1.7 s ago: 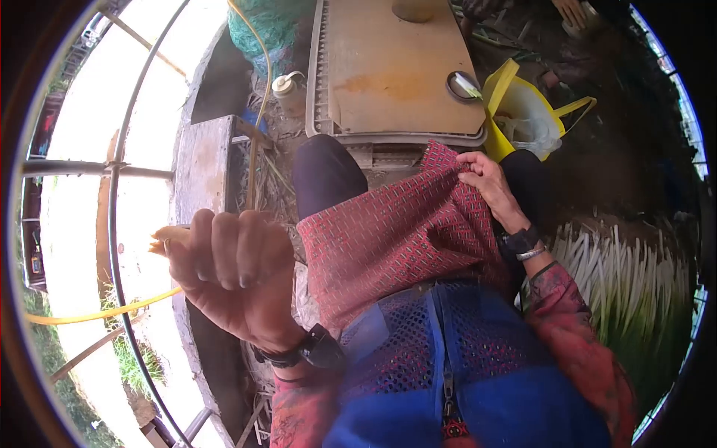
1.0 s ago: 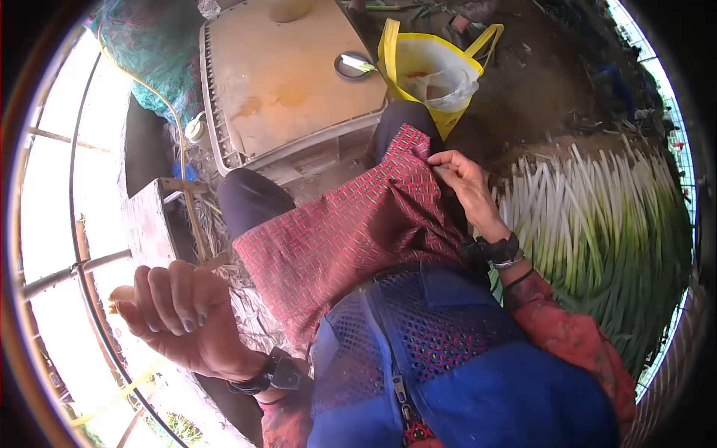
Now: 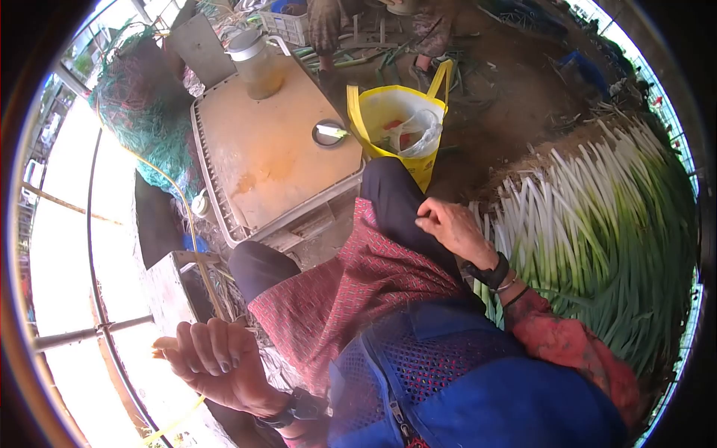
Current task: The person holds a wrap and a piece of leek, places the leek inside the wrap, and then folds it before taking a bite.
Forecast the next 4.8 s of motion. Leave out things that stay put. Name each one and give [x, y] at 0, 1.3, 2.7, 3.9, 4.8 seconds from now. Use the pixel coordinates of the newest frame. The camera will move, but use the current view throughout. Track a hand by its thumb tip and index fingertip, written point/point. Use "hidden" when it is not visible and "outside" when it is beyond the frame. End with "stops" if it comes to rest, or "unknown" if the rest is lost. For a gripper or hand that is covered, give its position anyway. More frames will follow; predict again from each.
rolled tan flatbread wrap: [162, 347] [230, 255] [340, 269] outside outside
left hand: [163, 347]/[193, 368] [376, 298]/[365, 293] [392, 246]/[366, 232] [558, 376]/[562, 342] outside/[550, 423]
right hand: [420, 226]/[424, 217] [426, 218]/[438, 195] [391, 233]/[386, 220] [393, 234]/[388, 220] [389, 228]/[382, 217]

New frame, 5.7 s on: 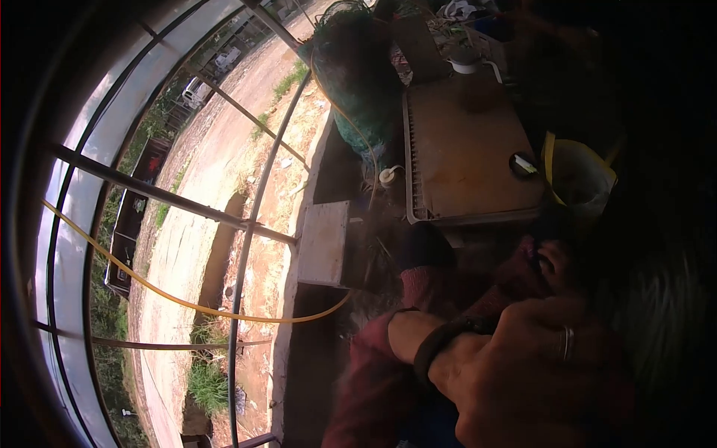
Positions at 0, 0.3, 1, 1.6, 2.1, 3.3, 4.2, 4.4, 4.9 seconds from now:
rolled tan flatbread wrap: hidden hidden hidden hidden hidden [528, 194] [370, 252] [385, 253] [392, 250]
left hand: [582, 442]/[569, 407] outside/[553, 413] [557, 430]/[532, 410] [606, 387]/[574, 385] [607, 421]/[599, 413] [568, 202]/[573, 204] [385, 243]/[385, 262] [399, 243]/[398, 266] [408, 243]/[404, 265]
right hand: [543, 263]/[543, 253] [544, 262]/[542, 252] [543, 262]/[542, 251] [543, 262]/[542, 250] [544, 264]/[545, 254] [546, 264]/[545, 254] [542, 233]/[541, 221] [534, 186]/[535, 177] [528, 170]/[532, 163]

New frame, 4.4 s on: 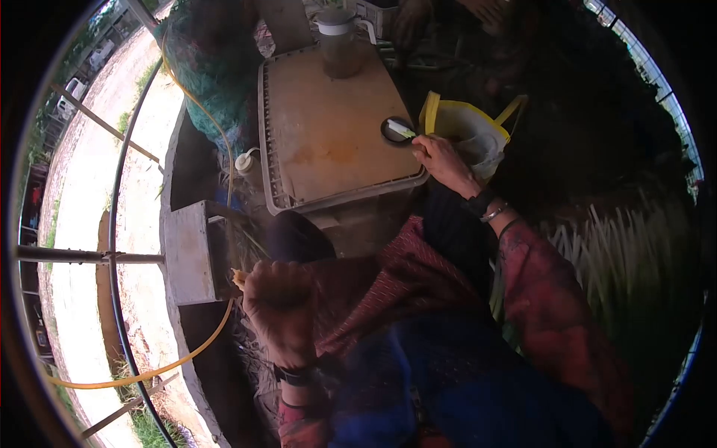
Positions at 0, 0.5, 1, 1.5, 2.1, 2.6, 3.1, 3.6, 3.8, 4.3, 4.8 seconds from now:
rolled tan flatbread wrap: [240, 279] [250, 270] [293, 239] [320, 250] [330, 257] [332, 263] [331, 265] [324, 268] [322, 271] [277, 308] [280, 309]
pale green leek piece: [401, 130] [398, 127] [379, 154] [362, 230] [371, 254] [372, 275] [368, 299] [353, 300] [355, 299] [413, 432] outside
left hand: [254, 263]/[261, 292] [266, 257]/[269, 285] [312, 218]/[316, 226] [352, 235]/[349, 229] [355, 243]/[361, 235] [358, 250]/[361, 244] [356, 255]/[362, 246] [348, 251]/[358, 241] [348, 254]/[355, 240] [304, 304]/[311, 281] [305, 301]/[310, 287]
right hand: [415, 153]/[415, 143] [405, 136]/[410, 127] [390, 164]/[395, 153] [376, 235]/[379, 220] [379, 254]/[384, 238] [385, 257]/[387, 245] [389, 248]/[386, 246] [378, 261]/[378, 246] [377, 270]/[375, 250] [444, 382]/[446, 375] outside/[473, 442]

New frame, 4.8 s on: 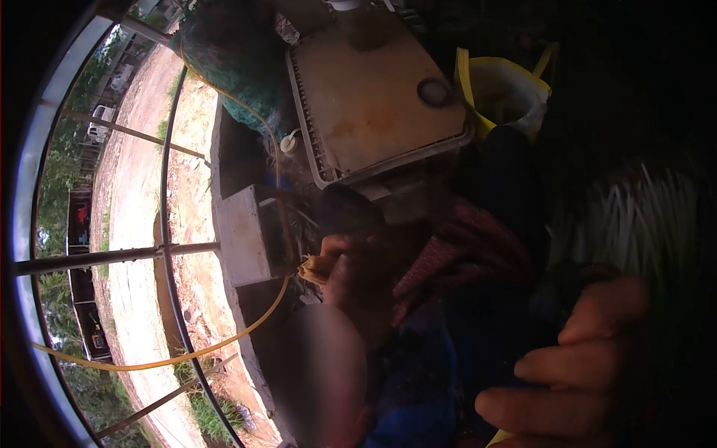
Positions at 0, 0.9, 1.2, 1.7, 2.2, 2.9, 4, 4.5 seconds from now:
rolled tan flatbread wrap: [313, 270] [317, 264] [292, 317] [271, 355] [251, 356] hidden [193, 428] [282, 251]
pale green leek piece: [500, 438] [435, 176] [431, 107] [432, 86] [431, 91] stops
thin white leek strip: hidden hidden [376, 264] hidden hidden hidden outside [324, 206]
left hand: [338, 260]/[343, 246] [339, 259]/[344, 246] [353, 344]/[359, 310] [311, 393]/[328, 379] [274, 400]/[320, 405] unknown
right hand: [492, 446]/[495, 424] [456, 199]/[449, 176] [444, 117]/[444, 115] [437, 92]/[443, 91] [443, 100]/[447, 88] [491, 149]/[491, 132] [494, 164]/[491, 148] [485, 172]/[483, 155]

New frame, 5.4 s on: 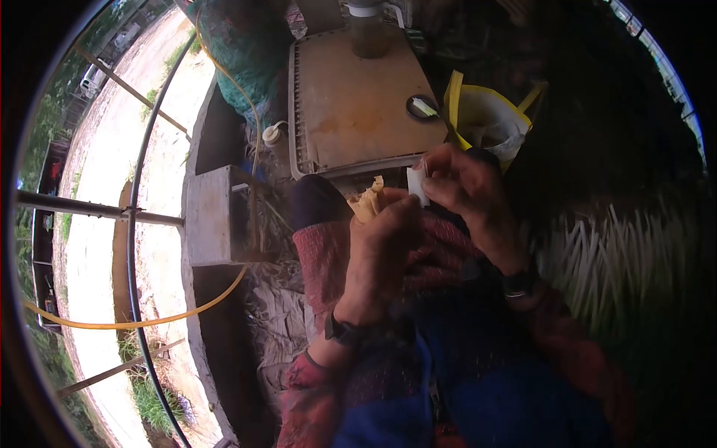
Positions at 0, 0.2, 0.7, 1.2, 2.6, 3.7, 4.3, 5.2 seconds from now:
rolled tan flatbread wrap: [367, 203] [369, 203] [368, 196] [372, 197] [379, 193] [388, 189] [358, 180] [332, 162]
thin white leek strip: [417, 185] [416, 186] [431, 176] [429, 191] [385, 178] hidden hidden hidden
left hand: [405, 198]/[411, 198] [406, 199]/[411, 200] [392, 211]/[400, 192] [387, 217]/[398, 188] [409, 231]/[416, 189] [395, 208]/[412, 182] [340, 168]/[374, 163] [359, 155]/[371, 192]
right hand: [429, 185]/[422, 174] [427, 185]/[419, 177] [443, 173]/[435, 168] [442, 191]/[443, 177] [393, 194]/[404, 178] [406, 194]/[417, 162] [464, 158]/[471, 137] [474, 188]/[473, 183]

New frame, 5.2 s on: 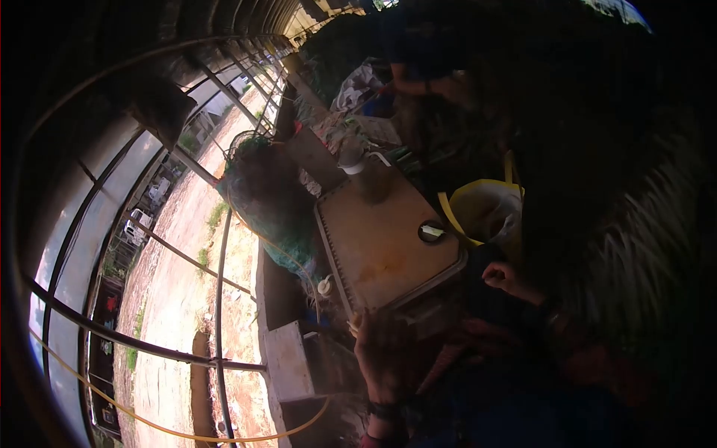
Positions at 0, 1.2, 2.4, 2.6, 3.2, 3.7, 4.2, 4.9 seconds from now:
rolled tan flatbread wrap: [356, 325] [346, 333] [348, 335] [348, 336] [347, 335] [347, 336] [345, 337] [341, 336]
left hand: [370, 317]/[384, 334] [355, 324]/[364, 345] [358, 327]/[367, 346] [358, 327]/[367, 345] [357, 324]/[367, 345] [355, 328]/[366, 346] [354, 327]/[363, 350] [351, 327]/[359, 345]
right hand: [484, 283]/[484, 279] [503, 315]/[500, 308] stops

